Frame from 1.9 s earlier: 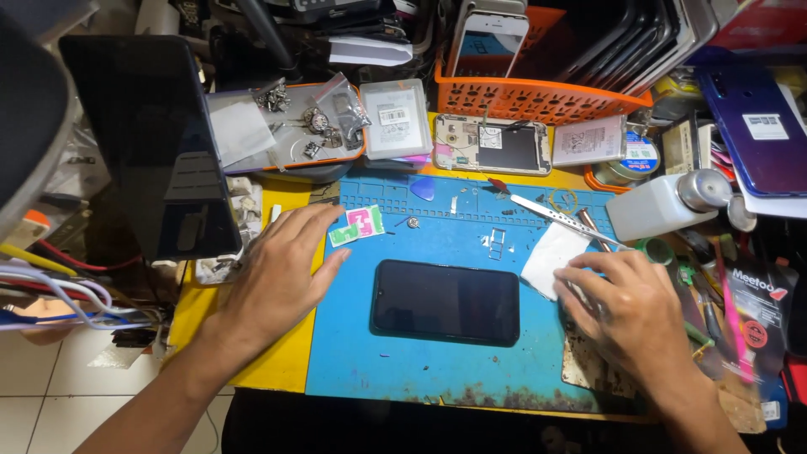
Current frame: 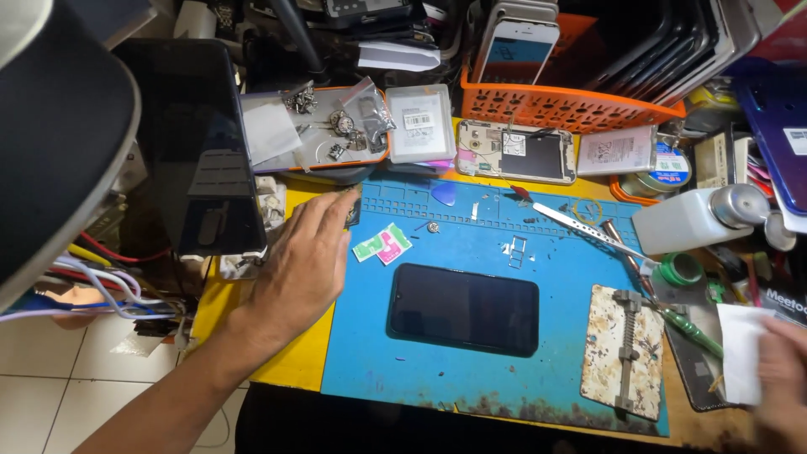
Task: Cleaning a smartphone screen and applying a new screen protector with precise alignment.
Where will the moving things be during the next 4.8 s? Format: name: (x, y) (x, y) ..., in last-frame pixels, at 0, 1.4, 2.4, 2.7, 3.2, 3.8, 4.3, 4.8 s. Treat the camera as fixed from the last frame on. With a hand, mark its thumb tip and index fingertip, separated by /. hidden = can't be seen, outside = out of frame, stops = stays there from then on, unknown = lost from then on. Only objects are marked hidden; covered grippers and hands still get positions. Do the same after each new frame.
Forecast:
white protector sleeve: (794, 219) (794, 219) (794, 219) (794, 219) outside outside outside (605, 199)
pink wipe sachet: (388, 246) (499, 220) (506, 212) (465, 232) (465, 238) stops
green wipe sachet: (367, 248) hidden (460, 215) hidden hidden hidden hidden hidden
left hand: (342, 230)/(355, 190) (498, 209)/(493, 225) (490, 212)/(488, 214) (455, 222)/(443, 229) (450, 228)/(428, 233) (455, 225)/(436, 233) (469, 216)/(476, 187) (541, 215)/(552, 96)
right hand: (724, 320)/(730, 296) (498, 227)/(501, 220) (517, 208)/(516, 200) (674, 215)/(657, 198) outside outside outside (723, 195)/(710, 191)

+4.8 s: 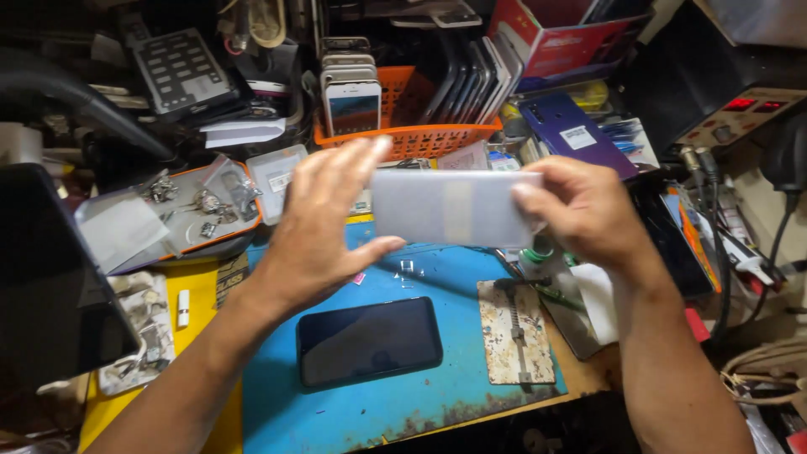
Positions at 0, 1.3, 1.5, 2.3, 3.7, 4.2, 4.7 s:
black and gold screen protector: hidden (448, 173) (537, 171) (314, 212) (281, 279) stops
white protector sleeve: (454, 208) (320, 129) (335, 150) (359, 180) stops
small white cleaning wipe: hidden hidden hidden hidden (405, 343) (389, 352) (392, 347)
left hand: (399, 236)/(371, 140) (242, 132)/(266, 143) (271, 150)/(285, 151) (279, 218)/(271, 192) (359, 368)/(346, 311) (381, 348)/(384, 360) (400, 358)/(385, 357)
right hand: (529, 184)/(522, 182) (487, 190)/(483, 196) (610, 150)/(601, 151) (444, 181)/(427, 166) (408, 340)/(417, 351) (404, 354)/(409, 376) (402, 358)/(401, 349)

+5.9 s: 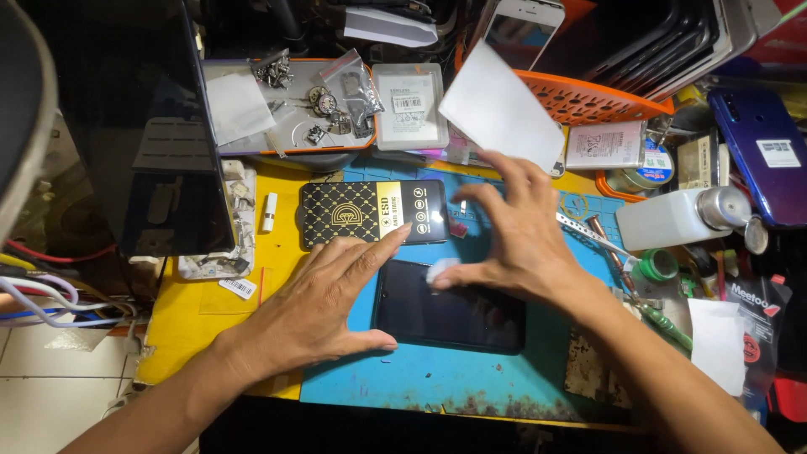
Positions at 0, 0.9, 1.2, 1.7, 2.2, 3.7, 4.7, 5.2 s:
small white cleaning wipe: (441, 271) (420, 297) (399, 314) (428, 315) (503, 333) (489, 322) (441, 331) (439, 277)
left hand: (392, 351)/(403, 232) (392, 354)/(396, 227) (391, 354)/(387, 219) (393, 355)/(394, 226) stops
right hand: (438, 288)/(459, 199) (418, 318)/(414, 186) (396, 340)/(391, 209) (427, 336)/(432, 224) (493, 353)/(511, 268) (490, 326)/(514, 317) (471, 311)/(482, 316) (439, 275)/(463, 272)

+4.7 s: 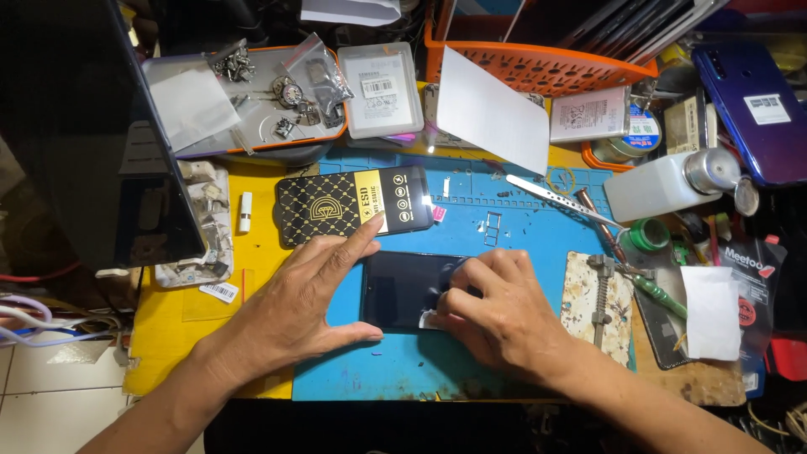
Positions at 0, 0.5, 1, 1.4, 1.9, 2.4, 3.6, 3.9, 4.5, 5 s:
small white cleaning wipe: (431, 319) (425, 265) (410, 247) (398, 232) (361, 287) (395, 267) (440, 290) (362, 307) (487, 318) (391, 308)
left hand: (380, 342)/(372, 220) (381, 341)/(375, 219) (379, 346)/(373, 223) (381, 340)/(372, 219) (383, 341)/(372, 218) (379, 354)/(374, 220) (378, 339)/(367, 212) (372, 333)/(363, 205) (372, 334)/(367, 208) (369, 335)/(360, 203)
right hand: (461, 296)/(472, 300) (425, 263)/(449, 258) (405, 277)/(409, 273) (401, 230)/(424, 230) (366, 276)/(388, 268) (392, 274)/(415, 267) (444, 283)/(447, 277) (361, 316)/(377, 295) (494, 329)/(510, 307) (400, 322)/(419, 293)

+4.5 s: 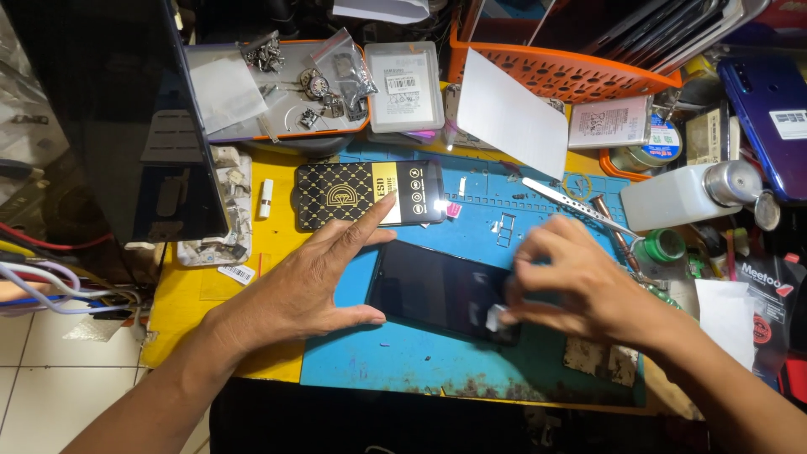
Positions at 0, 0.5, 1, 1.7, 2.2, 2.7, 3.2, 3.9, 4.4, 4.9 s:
small white cleaning wipe: (497, 318) (402, 302) (494, 302) (485, 327) (508, 328) (537, 271) (424, 275) (510, 311) (385, 231) (478, 304)
left hand: (382, 326)/(386, 201) (379, 327)/(378, 196) (379, 326)/(382, 200) (377, 327)/(381, 201) (377, 324)/(382, 199) (377, 319)/(385, 199) (377, 322)/(390, 203) (376, 323)/(380, 195) (378, 320)/(371, 193) (376, 321)/(374, 191)
right hand: (503, 329)/(520, 308) (411, 315)/(430, 288) (504, 318)/(519, 296) (494, 339)/(520, 317) (513, 333)/(516, 326) (543, 274)/(554, 261) (425, 284)/(448, 261) (510, 321)/(520, 307) (393, 238)/(413, 222) (480, 313)/(494, 297)

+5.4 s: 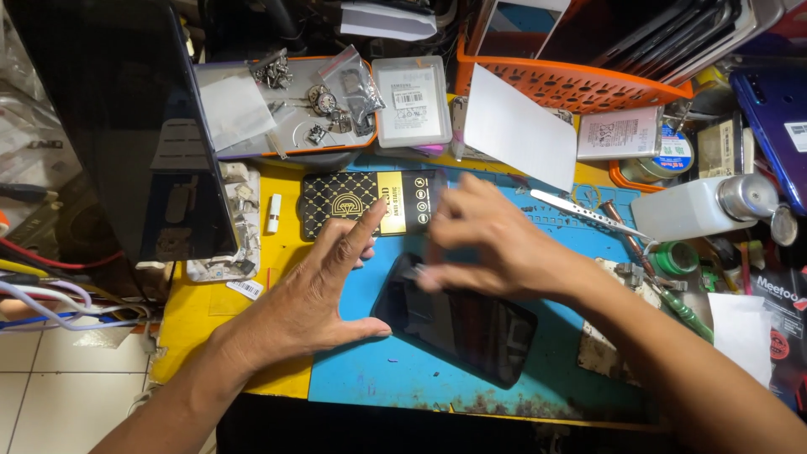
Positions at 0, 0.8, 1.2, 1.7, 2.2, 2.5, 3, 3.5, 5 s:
black smartphone: (454, 319) (454, 319) (461, 313) (462, 299) stops
small white cleaning wipe: (420, 275) (389, 259) (547, 312) (536, 318) (400, 319) (351, 412) (557, 338) (535, 299) (565, 318)
left hand: (384, 336)/(375, 206) (388, 336)/(376, 205) (398, 339)/(412, 227) (409, 350)/(412, 234) (374, 333)/(398, 223) (377, 268)/(379, 194) (388, 249)/(376, 178) (382, 248)/(368, 175) (375, 261)/(351, 179)
right hand: (425, 292)/(437, 268) (392, 278)/(407, 255) (549, 316)/(551, 314) (542, 317)/(549, 330) (404, 317)/(425, 347) (355, 404)/(382, 415) (566, 343)/(576, 340) (530, 304)/(531, 248) (570, 319)/(569, 319)

